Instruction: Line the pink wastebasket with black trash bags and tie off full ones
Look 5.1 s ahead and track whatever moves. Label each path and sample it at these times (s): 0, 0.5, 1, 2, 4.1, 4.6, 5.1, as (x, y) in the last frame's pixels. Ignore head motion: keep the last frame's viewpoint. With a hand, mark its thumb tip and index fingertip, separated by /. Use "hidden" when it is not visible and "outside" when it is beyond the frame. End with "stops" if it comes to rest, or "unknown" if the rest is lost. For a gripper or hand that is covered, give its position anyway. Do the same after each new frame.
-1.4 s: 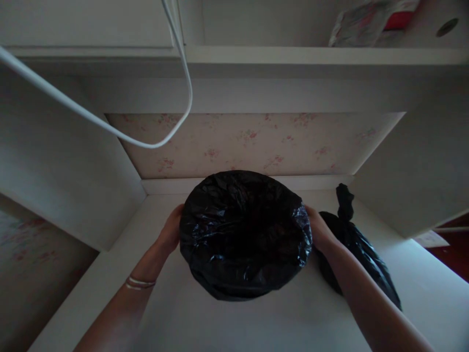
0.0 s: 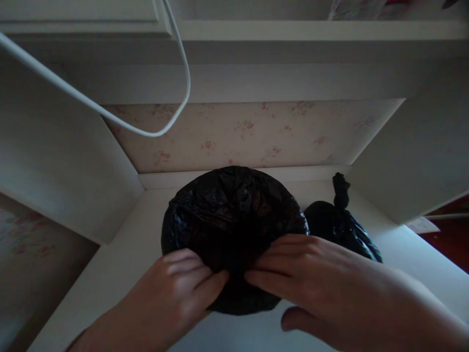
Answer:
empty black trash bag: (234, 235) (240, 229) (225, 237) (220, 224) (229, 229) (227, 232) (229, 224)
pink wastebasket: (236, 235) (241, 231) (226, 235) (221, 227) (229, 228) (228, 232) (231, 224)
left hand: (227, 292)/(232, 281) (227, 301)/(237, 280) (147, 240)/(178, 255) (223, 268)/(230, 269) (171, 249)/(200, 245) (242, 310)/(206, 288) (178, 289)/(194, 224)
right hand: (273, 307)/(256, 288) (257, 302)/(244, 294) (280, 293)/(239, 261) (223, 242)/(245, 241) (276, 255)/(267, 263) (278, 294)/(250, 265) (278, 253)/(273, 257)

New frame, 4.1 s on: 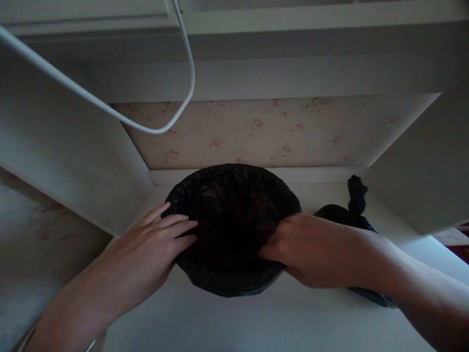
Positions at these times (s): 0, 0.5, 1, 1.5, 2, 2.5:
left hand: (177, 246)/(205, 244) (245, 314)/(209, 289) (182, 287)/(200, 223) (215, 279)/(213, 285) (233, 284)/(234, 276) (185, 235)/(185, 250)
right hand: (283, 259)/(273, 267) (283, 301)/(254, 268) (285, 258)/(280, 261) (262, 307)/(247, 280) (248, 288)/(244, 278) unknown

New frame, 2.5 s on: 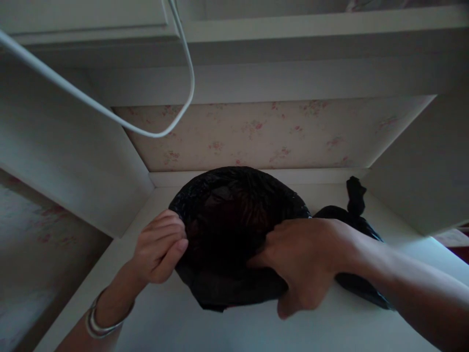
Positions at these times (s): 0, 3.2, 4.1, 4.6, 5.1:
empty black trash bag: (236, 237) (250, 241) (246, 244) (241, 206) (246, 202)
pink wastebasket: (238, 235) (248, 258) stops
left hand: (185, 237)/(185, 251) (203, 249)/(210, 244) unknown

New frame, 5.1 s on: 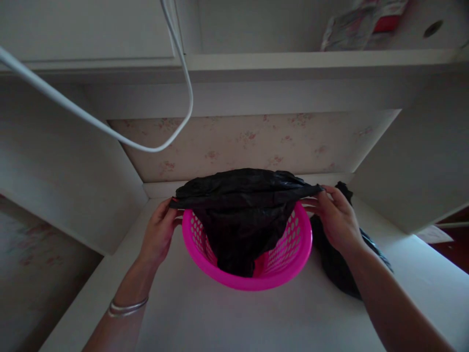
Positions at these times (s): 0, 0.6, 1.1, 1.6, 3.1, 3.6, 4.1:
empty black trash bag: (244, 210) (241, 196) (214, 198) (178, 189) hidden (142, 272) (169, 283)
pink wastebasket: (256, 262) (256, 262) (256, 262) (265, 230) (284, 235) stops
left hand: (181, 202)/(180, 198) (163, 171)/(170, 168) (152, 185)/(160, 179) (154, 199)/(159, 199) unknown
right hand: (318, 191)/(314, 190) (305, 140)/(310, 130) (262, 196)/(256, 178) (289, 198)/(280, 188) (200, 236)/(198, 233) (198, 271)/(195, 251) (191, 328)/(187, 300)

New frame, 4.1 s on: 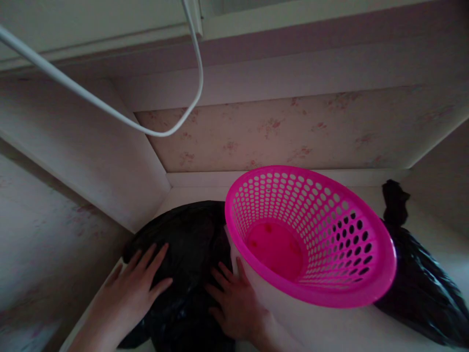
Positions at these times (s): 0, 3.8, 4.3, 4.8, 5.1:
empty black trash bag: (187, 269) (171, 242) stops
filled black trash bag: (421, 286) hidden hidden (297, 193) (293, 238)
left hand: (163, 279)/(165, 247) (219, 270)/(217, 255) (215, 269)/(214, 256) (204, 262)/(208, 256) (255, 241)/(263, 231)

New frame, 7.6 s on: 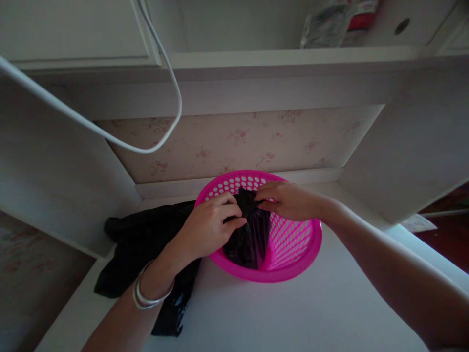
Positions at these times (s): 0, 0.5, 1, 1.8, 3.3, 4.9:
filled black trash bag: (248, 233) (248, 232) (251, 220) (245, 220) (259, 235) (254, 224)
left hand: (246, 221)/(241, 224) (234, 216)/(245, 214) (232, 210)/(221, 216) (208, 228)/(212, 206) (195, 236)/(189, 224) (200, 230)/(194, 225)
right hand: (260, 204)/(257, 211) (255, 207)/(248, 209) (280, 183)/(273, 180) (285, 191)/(269, 184) (319, 208)/(319, 191) (303, 197)/(303, 200)

